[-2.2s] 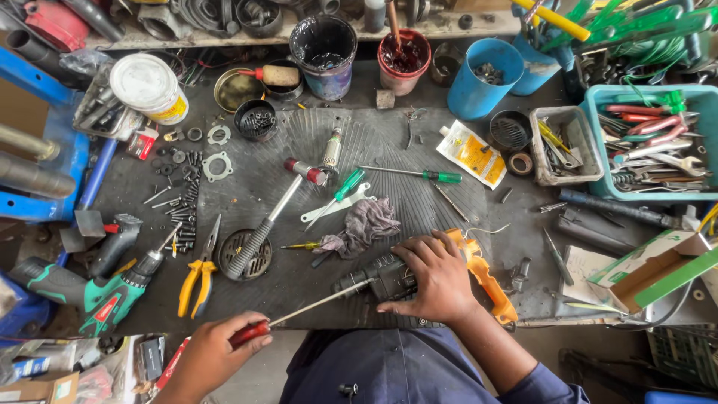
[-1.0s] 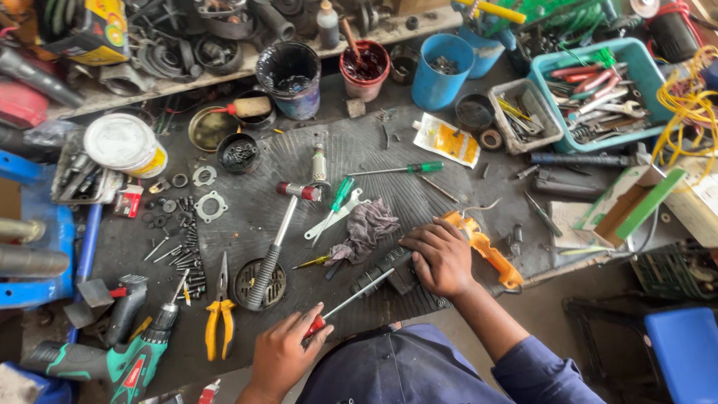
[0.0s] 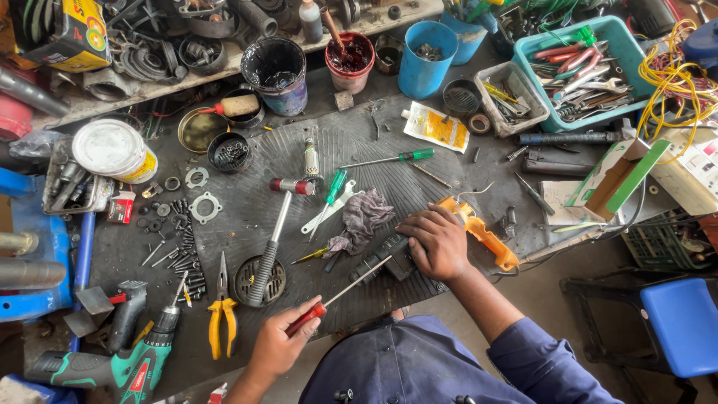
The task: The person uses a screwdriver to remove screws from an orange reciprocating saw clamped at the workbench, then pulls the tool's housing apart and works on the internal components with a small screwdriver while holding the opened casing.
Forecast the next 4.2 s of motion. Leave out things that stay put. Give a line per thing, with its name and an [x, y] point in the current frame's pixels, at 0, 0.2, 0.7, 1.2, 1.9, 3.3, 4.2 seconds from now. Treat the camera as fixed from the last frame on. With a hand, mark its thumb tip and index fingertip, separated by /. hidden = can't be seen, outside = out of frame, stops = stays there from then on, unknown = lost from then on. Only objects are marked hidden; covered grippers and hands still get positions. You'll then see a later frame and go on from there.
red-handled long screwdriver: [338, 296] [338, 295] [339, 291] [340, 282] [340, 308] [355, 310] [331, 301]
left hand: [317, 322]/[316, 298] [315, 316]/[315, 299] [320, 308]/[313, 314] [323, 300]/[307, 300] [317, 330]/[305, 328] [331, 322]/[342, 328] [310, 332]/[311, 301]
right hand: [411, 242]/[400, 228] [411, 242]/[400, 228] [407, 239]/[397, 228] [407, 235]/[401, 224] [396, 285]/[399, 235] [407, 293]/[407, 241] [410, 273]/[394, 225]

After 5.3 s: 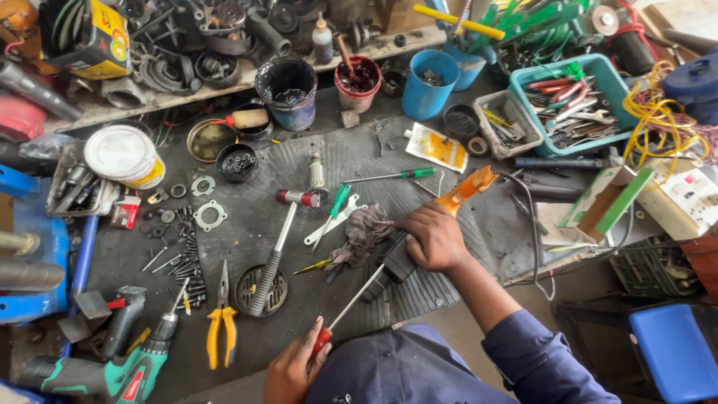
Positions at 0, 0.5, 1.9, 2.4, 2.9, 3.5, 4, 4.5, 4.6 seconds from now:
red-handled long screwdriver: [342, 313] [334, 308] [339, 310] [328, 308] [339, 305] [335, 310] [343, 295] [335, 311] [339, 312]
left hand: [330, 343]/[320, 315] [306, 332]/[322, 324] [314, 323]/[337, 332] [287, 329]/[308, 322] [315, 331]/[326, 317] [298, 325]/[328, 321] [320, 330]/[324, 306] [298, 326]/[327, 325] [309, 329]/[335, 325]

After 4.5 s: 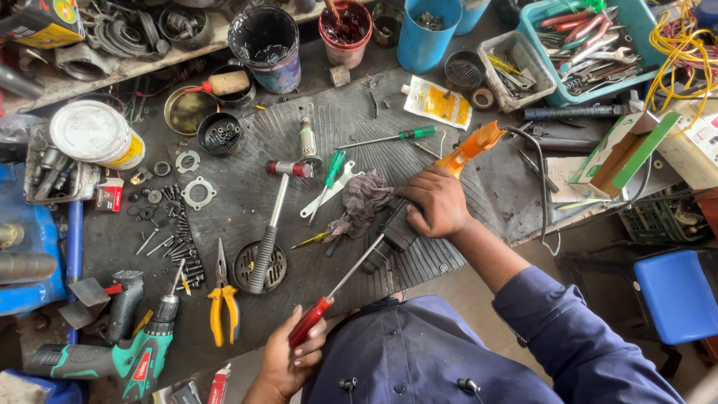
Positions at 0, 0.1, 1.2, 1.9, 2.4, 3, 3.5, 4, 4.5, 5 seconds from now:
red-handled long screwdriver: [335, 290] [340, 290] [346, 290] [346, 298] [343, 298] [350, 291] [351, 297] [354, 288] [354, 293] [351, 301]
orange and black power tool: [426, 196] [428, 196] [427, 197] [427, 209] [421, 216] [428, 211] [428, 217] [430, 216] [430, 219] [430, 223]
left hand: [298, 308]/[328, 304] [309, 310]/[336, 304] [331, 322]/[336, 306] [317, 321]/[344, 315] [310, 331]/[317, 310] [338, 309]/[327, 281] [347, 317]/[337, 279] [348, 309]/[342, 276] [347, 308]/[344, 278] [342, 321]/[335, 289]
right hand: [411, 213]/[399, 192] [412, 214]/[400, 193] [413, 214]/[401, 195] [403, 225]/[401, 205] [380, 221]/[400, 209] [392, 222]/[406, 208] [395, 228]/[404, 212] [392, 229]/[404, 210] [394, 229]/[405, 211] [392, 236]/[401, 218]

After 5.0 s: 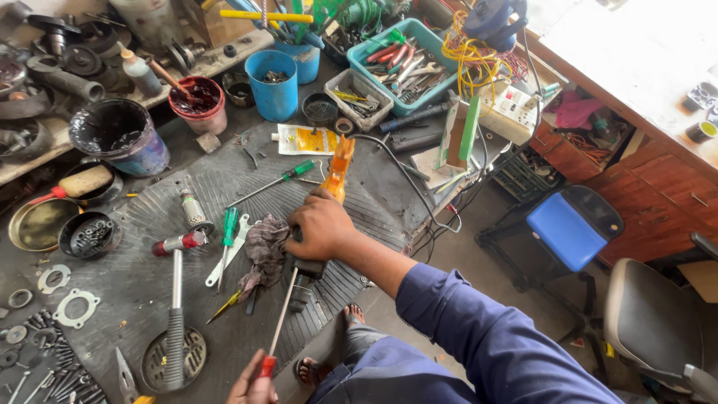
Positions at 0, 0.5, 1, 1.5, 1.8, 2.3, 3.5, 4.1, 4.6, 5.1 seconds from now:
red-handled long screwdriver: [278, 330] [276, 326] [271, 341] [267, 337] [264, 342] [270, 333] [273, 330] [264, 340] [265, 332] [262, 329]
orange and black power tool: [321, 223] [321, 217] [314, 219] [309, 224] [309, 223] [311, 222] [311, 220] stops
left hand: [275, 354]/[258, 325] [277, 353]/[266, 330] [250, 376]/[274, 354] [249, 381]/[241, 354] [231, 377]/[266, 359] [250, 377]/[245, 355] [255, 365]/[272, 350] [246, 373]/[272, 358] [238, 371]/[251, 353] [242, 370]/[242, 350]
right hand: [290, 247]/[295, 229] [290, 239]/[298, 223] [284, 247]/[289, 229] [277, 246]/[285, 229] [279, 244]/[285, 229] [280, 244]/[287, 229] [283, 241]/[286, 227] [282, 245]/[284, 233] [280, 242]/[283, 230] [276, 241]/[282, 226]

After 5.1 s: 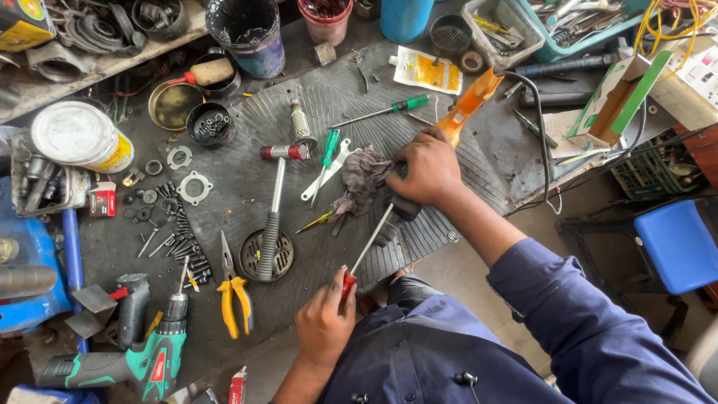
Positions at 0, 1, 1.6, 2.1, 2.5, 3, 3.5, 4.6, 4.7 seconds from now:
left hand: [338, 291]/[337, 273] [330, 291]/[337, 273] [335, 294]/[339, 276] [341, 292]/[368, 289] [334, 292]/[351, 280] [354, 294]/[353, 278] [346, 294]/[366, 290] [355, 291]/[354, 279] [353, 290]/[349, 278]

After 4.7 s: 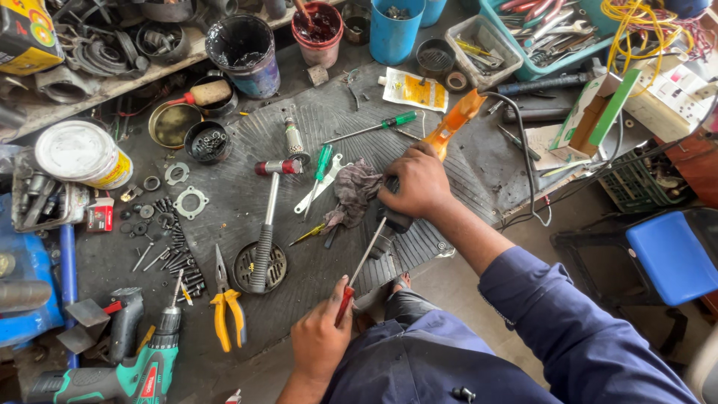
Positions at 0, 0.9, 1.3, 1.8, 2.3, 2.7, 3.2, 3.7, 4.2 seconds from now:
red-handled long screwdriver: [358, 272] [348, 277] [353, 270] [356, 272] [359, 272] [350, 265] [367, 288] [411, 262] [425, 256]
orange and black power tool: [418, 178] [415, 177] [416, 177] [418, 175] [421, 177] [421, 178] [438, 174] [470, 164] [472, 159]
left hand: [342, 295]/[339, 283] [338, 294]/[351, 294] [342, 290]/[338, 287] [341, 288]/[355, 295] [357, 293]/[347, 290] [341, 291]/[331, 281] [353, 324]/[340, 313] [419, 283]/[412, 290] [431, 269]/[425, 281]
right hand: [384, 192]/[391, 178] [381, 191]/[387, 178] [383, 189]/[388, 178] [383, 189]/[390, 177] [386, 189]/[392, 177] [381, 190]/[396, 183] [401, 179]/[409, 172] [434, 171]/[436, 160] [438, 170]/[443, 161]

